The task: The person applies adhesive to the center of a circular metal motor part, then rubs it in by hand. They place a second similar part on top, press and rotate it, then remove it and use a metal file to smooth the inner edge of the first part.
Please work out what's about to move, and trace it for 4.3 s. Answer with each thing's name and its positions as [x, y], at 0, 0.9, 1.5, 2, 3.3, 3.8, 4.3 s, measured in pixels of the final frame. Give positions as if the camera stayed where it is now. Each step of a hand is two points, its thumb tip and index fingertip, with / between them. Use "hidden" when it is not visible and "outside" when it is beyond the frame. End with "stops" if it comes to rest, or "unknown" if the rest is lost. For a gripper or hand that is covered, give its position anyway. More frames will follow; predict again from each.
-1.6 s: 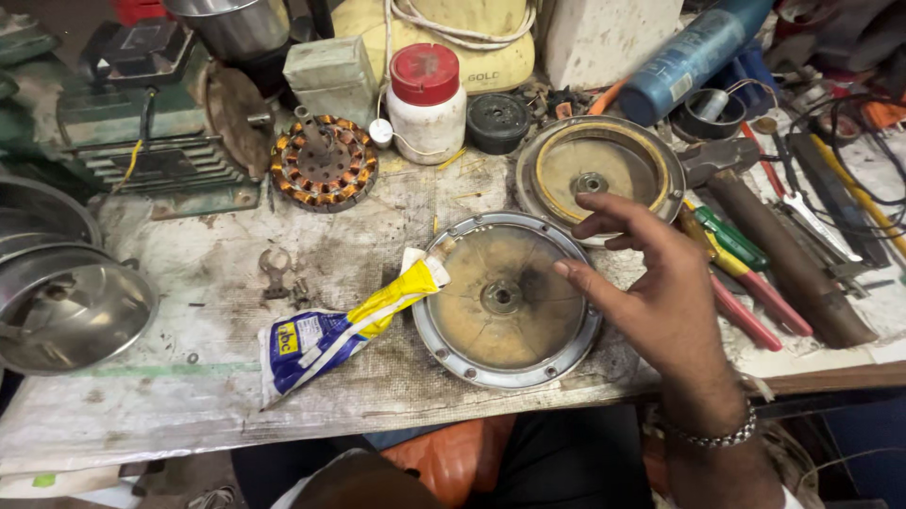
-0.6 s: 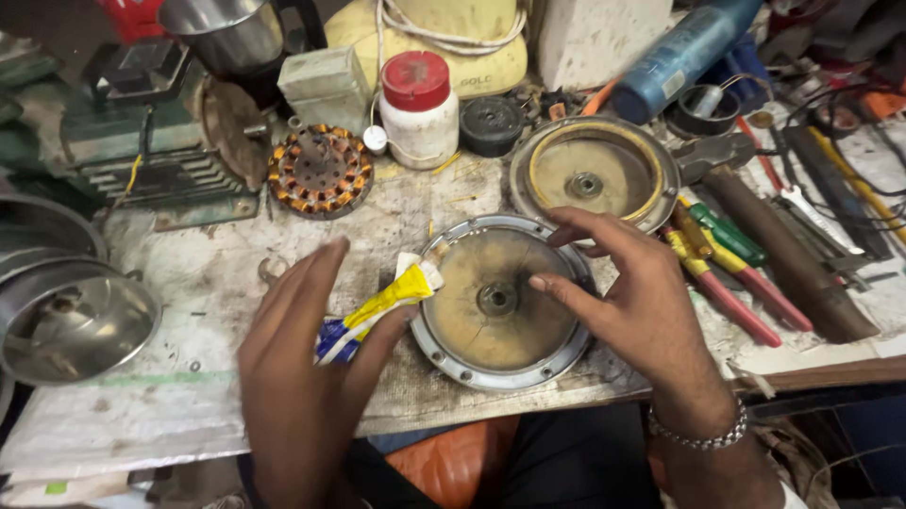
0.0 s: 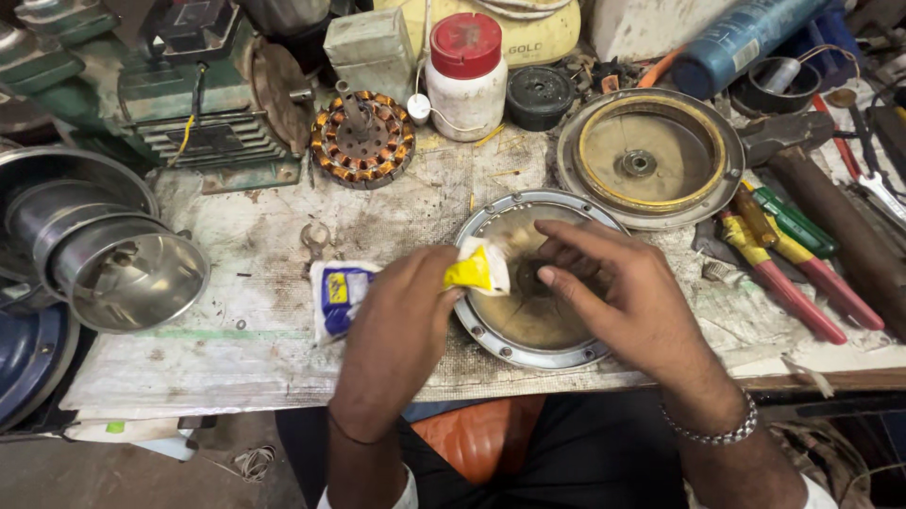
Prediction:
blue and yellow grease tube: [362, 294] [383, 290] [375, 292] [369, 294] [351, 304] stops
silver-rimmed round motor cover: [538, 279] [538, 279] [538, 279] [538, 279] [547, 291] [544, 297] [542, 298]
left hand: [461, 295]/[456, 250] [477, 299]/[484, 256] [464, 302]/[477, 263] [462, 294]/[468, 250] [487, 298]/[465, 239] [482, 306]/[463, 237] [483, 305]/[462, 236]
right hand: [548, 280]/[542, 232] [569, 277]/[548, 244] [573, 284]/[541, 248] [589, 279]/[557, 245] [599, 352]/[569, 288] [602, 312]/[541, 279] [605, 320]/[532, 291]

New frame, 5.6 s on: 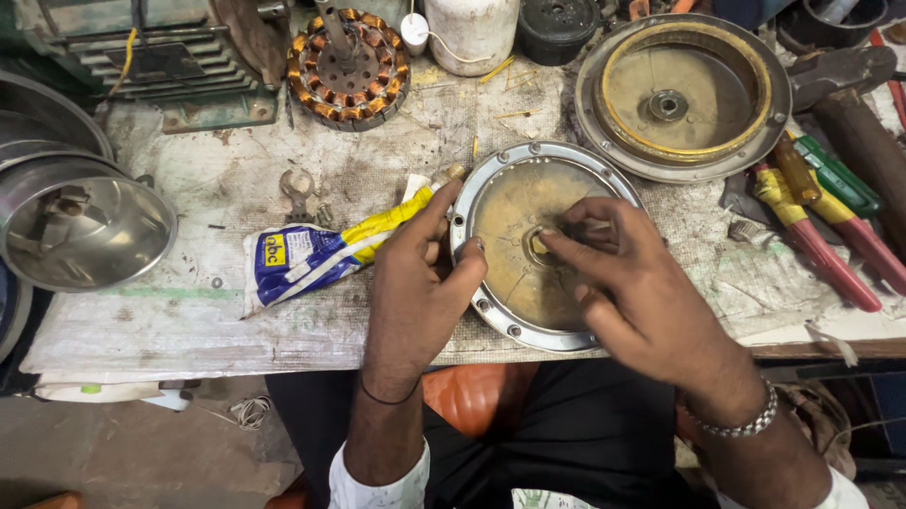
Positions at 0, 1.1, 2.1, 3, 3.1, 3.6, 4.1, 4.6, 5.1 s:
silver-rimmed round motor cover: [545, 246] [556, 249] [555, 248] [562, 247] [560, 249] [562, 241] [566, 243] stops
left hand: [479, 251]/[460, 182] [486, 249]/[465, 184] [483, 248]/[461, 184] [490, 246]/[467, 184] [489, 248]/[466, 186] [496, 222]/[463, 190] [509, 236]/[468, 189] [499, 243]/[466, 181] [503, 244]/[472, 182]
right hand: [587, 295]/[551, 238] [570, 306]/[555, 234] [550, 341]/[554, 239] [578, 356]/[549, 239] [566, 376]/[547, 241] [643, 366]/[615, 232] [593, 365]/[588, 220] [577, 381]/[562, 232] [585, 375]/[569, 225]

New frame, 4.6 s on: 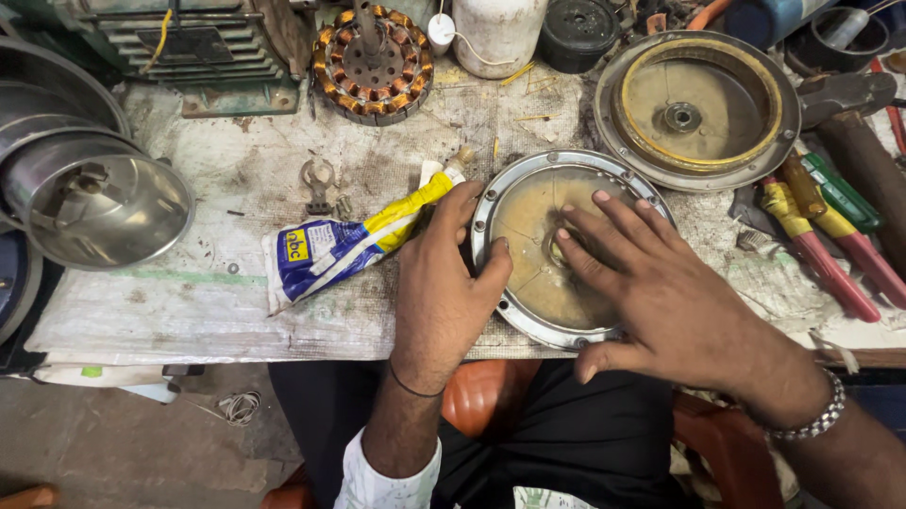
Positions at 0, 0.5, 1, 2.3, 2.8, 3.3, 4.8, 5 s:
right hand: [576, 385]/[567, 236] [585, 379]/[574, 230] [584, 379]/[552, 236] [597, 376]/[574, 229] [641, 376]/[579, 243] [654, 400]/[587, 274] [579, 407]/[571, 249] [585, 417]/[576, 257]

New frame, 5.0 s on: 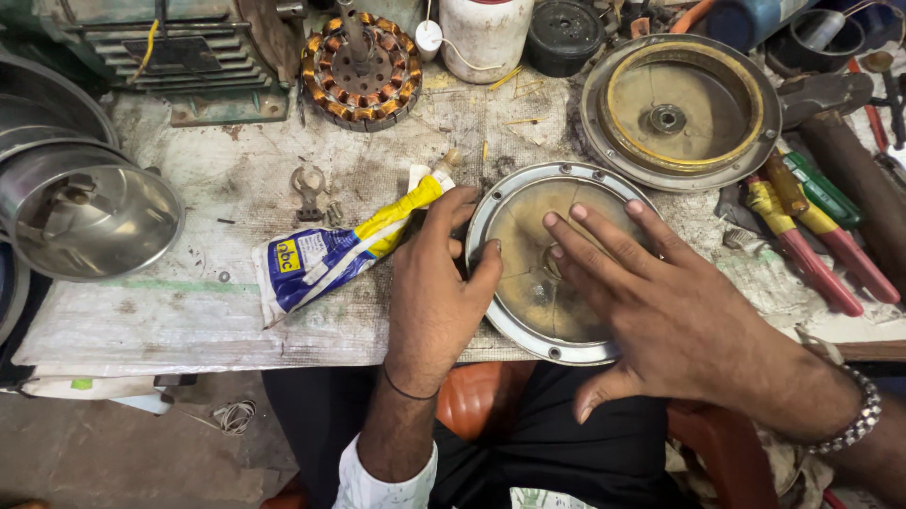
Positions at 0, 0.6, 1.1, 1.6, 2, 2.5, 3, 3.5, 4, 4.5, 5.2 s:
left hand: [498, 249]/[469, 186] [502, 248]/[473, 186] [497, 242]/[471, 184] [504, 241]/[472, 184] [507, 239]/[463, 182] [504, 229]/[462, 186] [507, 244]/[465, 188] [503, 245]/[465, 188] [506, 246]/[468, 189] [503, 245]/[466, 188] [514, 270]/[497, 212]
right hand: [586, 416]/[571, 256] [603, 394]/[558, 247] [639, 385]/[572, 243] [664, 407]/[577, 264] [637, 412]/[583, 262] [634, 372]/[618, 255] [586, 380]/[575, 240] [588, 400]/[578, 245] [628, 404]/[571, 266] [621, 374]/[569, 244] [695, 215]/[721, 96]

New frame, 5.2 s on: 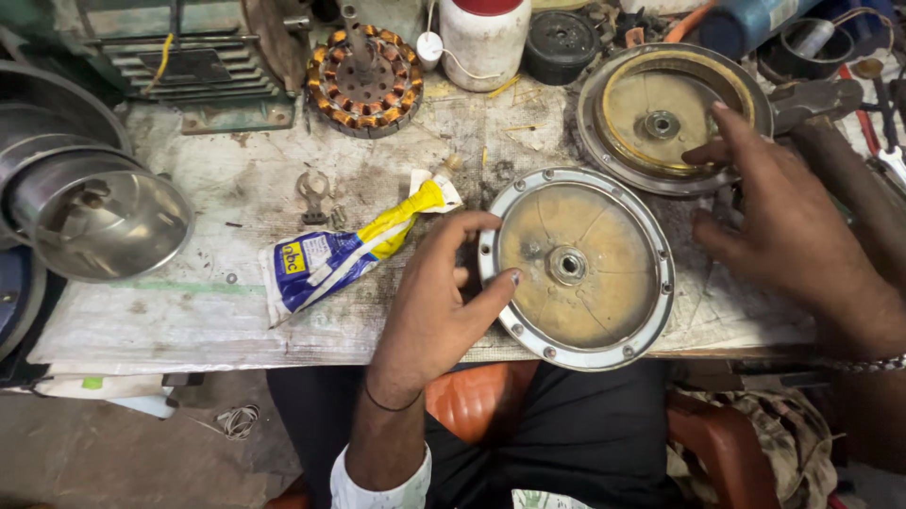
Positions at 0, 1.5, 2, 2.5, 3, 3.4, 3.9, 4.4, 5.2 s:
silver-rimmed round motor cover: [573, 267] [276, 169] stops
round motor cover with yellow inner ring: [672, 120] [580, 241] [579, 243] stops
left hand: [517, 276]/[500, 218] [230, 235]/[178, 217] [259, 248]/[181, 233] [547, 279]/[473, 213] [538, 279]/[486, 220] [534, 279]/[487, 221] [536, 277]/[485, 218] [533, 278]/[480, 217] [533, 270]/[478, 201]
right hand: [697, 221]/[721, 104] [639, 335]/[671, 233] [625, 365]/[659, 222] [614, 358]/[658, 223] [604, 374]/[580, 229] [588, 397]/[577, 247] [595, 367]/[568, 229] [636, 373]/[581, 238] [636, 371]/[609, 228]

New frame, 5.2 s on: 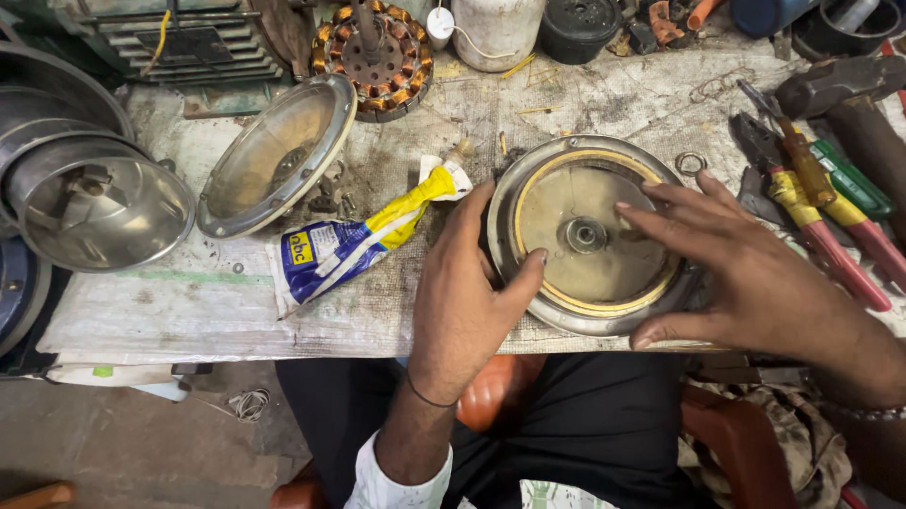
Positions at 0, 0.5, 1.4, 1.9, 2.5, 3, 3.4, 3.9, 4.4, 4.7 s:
round motor cover with yellow inner ring: [592, 235] [606, 262] [580, 255] stops
left hand: [543, 256]/[486, 184] [538, 247]/[494, 202] [519, 249]/[484, 180] stops
right hand: [647, 359]/[622, 212] [662, 341]/[641, 216] [618, 357]/[587, 231] [604, 404]/[566, 242] [627, 389]/[589, 242] [639, 320]/[617, 262] [651, 267]/[647, 220] [694, 235]/[677, 178] [686, 231]/[677, 176] [713, 227]/[694, 168]

